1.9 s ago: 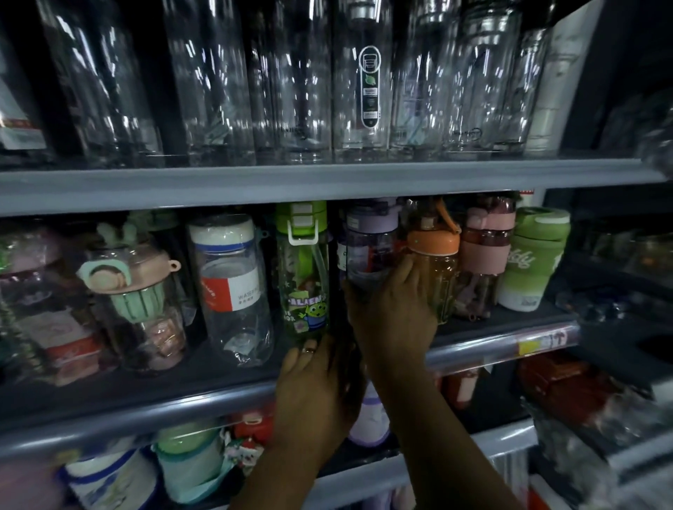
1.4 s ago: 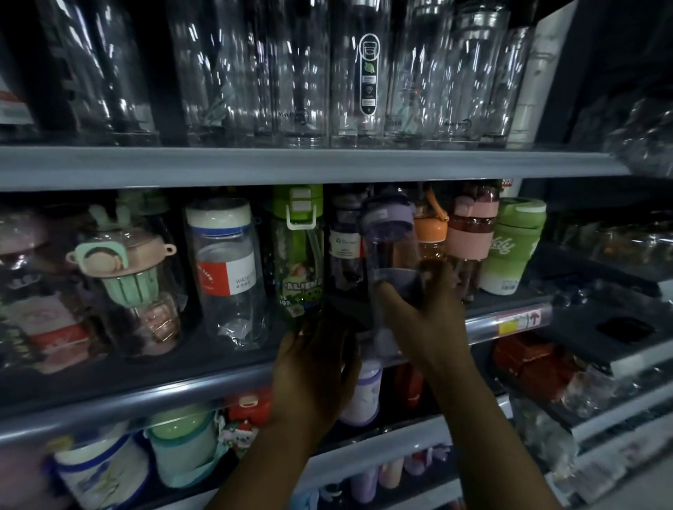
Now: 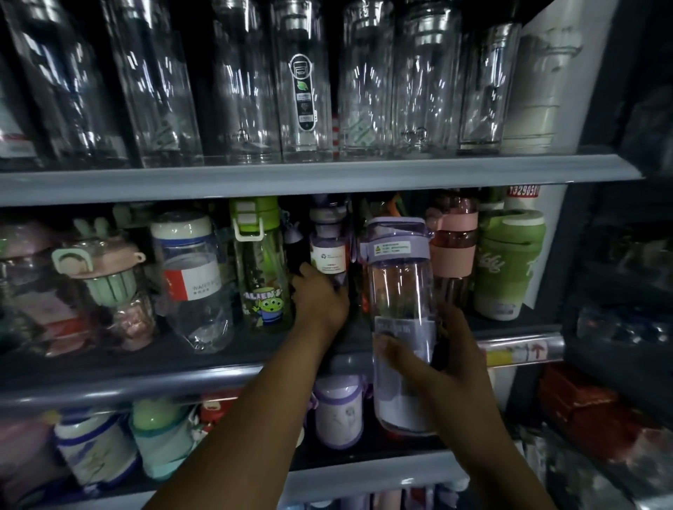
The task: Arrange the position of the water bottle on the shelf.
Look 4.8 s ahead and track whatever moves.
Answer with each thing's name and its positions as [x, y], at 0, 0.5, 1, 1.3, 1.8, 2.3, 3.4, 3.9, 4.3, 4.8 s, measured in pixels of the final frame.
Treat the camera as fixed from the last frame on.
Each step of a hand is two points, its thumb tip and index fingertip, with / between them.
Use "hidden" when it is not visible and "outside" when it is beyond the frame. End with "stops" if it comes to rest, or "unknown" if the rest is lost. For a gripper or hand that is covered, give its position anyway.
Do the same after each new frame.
clear bottle with purple flip lid: [402, 324] [393, 320] [384, 316] [388, 313] [384, 320] [354, 305] [331, 265] [329, 266] stops
small purple bottle with white label: [329, 252] [327, 250] [328, 248] [327, 246] [327, 246] [314, 255] hidden hidden hidden hidden
left hand: [343, 281]/[311, 271] [347, 281]/[315, 273] [339, 281]/[314, 268] [339, 280]/[313, 268] [340, 278]/[315, 270] [326, 333]/[334, 310] [336, 298]/[323, 265] [335, 307]/[320, 269] [333, 304]/[321, 275] [379, 315]/[370, 283]
right hand: [385, 350]/[406, 299] [378, 346]/[396, 295] [368, 340]/[386, 293] [371, 339]/[392, 287] [366, 345]/[389, 293] [355, 320]/[356, 292] [342, 291]/[341, 276] [337, 306]/[347, 258] [339, 308]/[337, 276] [386, 315]/[406, 281]

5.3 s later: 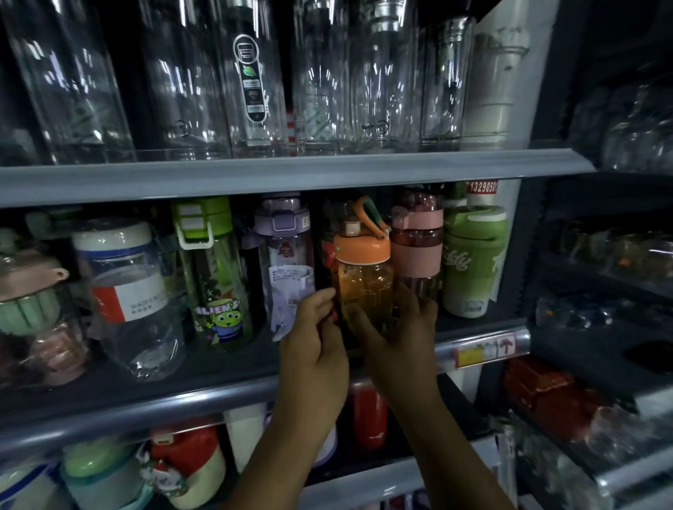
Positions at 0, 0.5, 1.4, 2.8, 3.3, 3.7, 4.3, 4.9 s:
orange bottle with loop handle: [364, 282] [381, 274] [526, 294] [538, 332] [538, 338] [523, 345] [524, 340] [534, 335]
dark bottle with red label: hidden [338, 248] [352, 249] stops
left hand: [326, 318]/[339, 287] [305, 326]/[318, 303] [378, 282]/[326, 255] [363, 292]/[320, 271] [370, 288]/[317, 266] [374, 282]/[332, 267] [371, 281]/[327, 263] [372, 276]/[326, 261]
right hand: [353, 312]/[380, 280] [338, 312]/[400, 268] [457, 314]/[476, 272] [462, 356]/[476, 297] [465, 365]/[475, 302] [448, 366]/[464, 306] [452, 369]/[463, 306] [461, 368]/[467, 299]

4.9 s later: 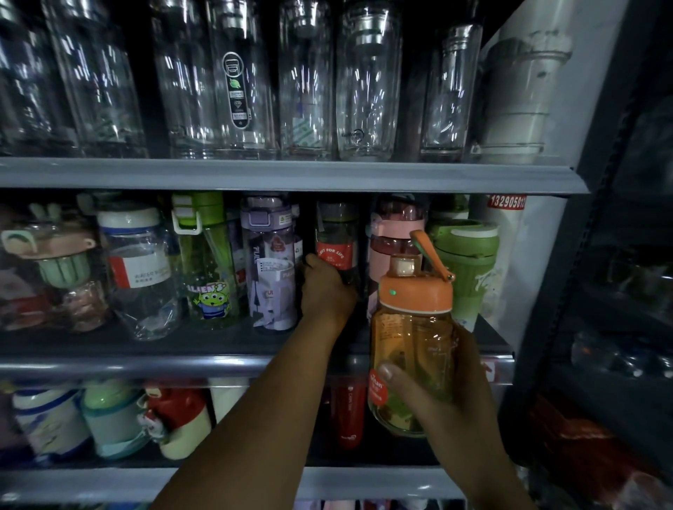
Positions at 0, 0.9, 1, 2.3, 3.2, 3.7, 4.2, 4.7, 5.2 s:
orange bottle with loop handle: [412, 350] [401, 356] [402, 358] [359, 315] [326, 291] [333, 274] [331, 280] stops
dark bottle with red label: [336, 251] [336, 251] [335, 250] [326, 233] hidden hidden hidden hidden hidden
left hand: [360, 280]/[319, 260] [355, 285]/[322, 269] [353, 285]/[319, 266] [304, 337]/[306, 341] [306, 321]/[296, 284] [335, 307]/[309, 263] [328, 326]/[320, 302] [324, 326]/[324, 301] [316, 337]/[314, 314]
right hand: [382, 377]/[419, 312] [367, 380]/[410, 318] [370, 384]/[411, 317] [331, 332]/[365, 290] [336, 285]/[338, 276] [339, 300]/[340, 281] [344, 323]/[338, 300] [339, 329]/[338, 301] [378, 321]/[375, 305]

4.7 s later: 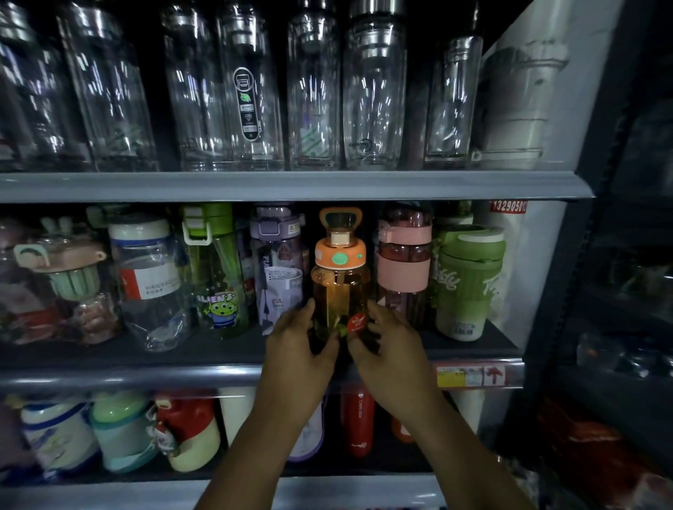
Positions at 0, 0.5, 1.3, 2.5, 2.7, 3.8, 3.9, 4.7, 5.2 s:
pink bottle with pink sleeve: [404, 270] [404, 270] [404, 266] [567, 326] [565, 329] [530, 330] [526, 330] [469, 318] [413, 296]
clear bottle with blue lid: hidden hidden hidden [400, 255] [397, 253] [399, 253] [399, 253] [416, 238] [416, 238]
left hand: [335, 333]/[334, 308] [328, 344]/[325, 321] [355, 379]/[351, 353] [434, 307]/[390, 269] [420, 298]/[368, 268] [400, 294]/[369, 264] [398, 295]/[370, 264] [438, 346]/[448, 333] [410, 338]/[409, 309]
right hand: [350, 336]/[348, 307] [390, 327]/[387, 311] [378, 306]/[416, 279] [529, 364]/[534, 332] [513, 363]/[533, 333] [504, 375]/[505, 330] [494, 373]/[502, 329] [462, 337]/[458, 313] [425, 319]/[421, 302]

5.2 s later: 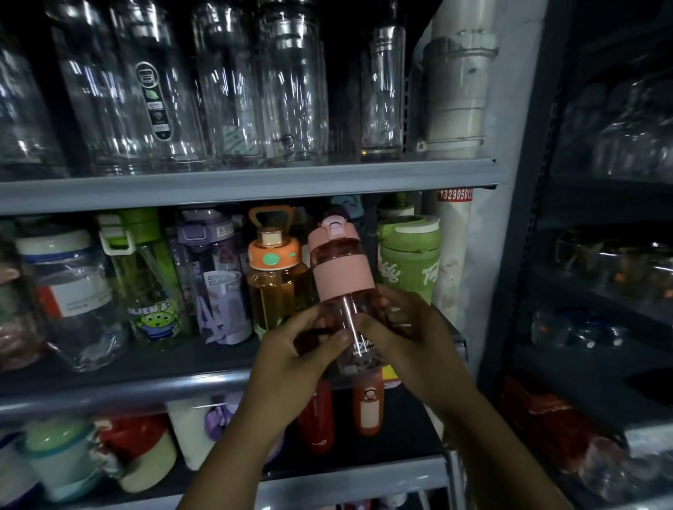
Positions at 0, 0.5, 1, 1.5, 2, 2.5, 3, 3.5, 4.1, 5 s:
pink bottle with pink sleeve: [345, 292] [352, 269] [351, 273] stops
green Teddy tumbler: [409, 263] [409, 263] [409, 263] [409, 263] [411, 268] [534, 269] [537, 283] [534, 280] [525, 287] [519, 291]
small green bottle with white label: [396, 206] [396, 206] [396, 206] [396, 206] [396, 206] [396, 206] [401, 245] [408, 245] [408, 244] [395, 243]
left hand: [343, 335]/[343, 306] [347, 310]/[343, 270] [349, 322]/[343, 279] [341, 322]/[328, 293] [377, 340]/[389, 322] [431, 301]/[414, 283] [422, 279]/[380, 263] [427, 276]/[388, 265] [430, 275]/[390, 260] [406, 283]/[382, 264]
right hand: [358, 315]/[355, 298] [361, 301]/[359, 276] [362, 319]/[366, 279] [379, 313]/[379, 291] [383, 298]/[421, 266] [488, 295]/[494, 271] [489, 313]/[496, 287] [494, 311]/[488, 283] [491, 317]/[482, 289] [490, 319]/[482, 291]

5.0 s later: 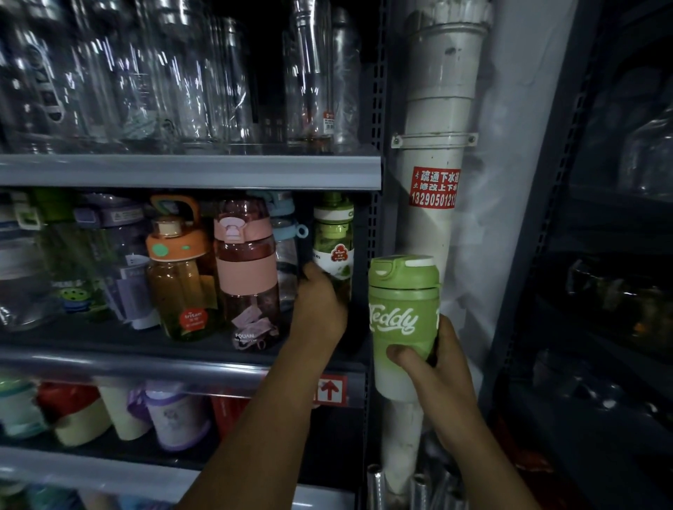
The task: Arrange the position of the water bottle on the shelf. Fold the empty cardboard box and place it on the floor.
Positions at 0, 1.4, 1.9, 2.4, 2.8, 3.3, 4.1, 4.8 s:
green Teddy tumbler: [404, 326] [308, 286] [311, 286] [310, 285] [294, 280] hidden hidden hidden
small green bottle with white label: [334, 248] [322, 208] [322, 208] [322, 208] [322, 208] hidden hidden hidden
left hand: [340, 293]/[319, 269] [298, 328]/[299, 285] [297, 329]/[297, 284] [305, 335]/[296, 292] [317, 397]/[328, 358] outside unknown
right hand: [393, 353]/[401, 317] [318, 325]/[330, 282] [317, 333]/[324, 297] [320, 335]/[324, 303] [361, 392]/[384, 353] outside unknown

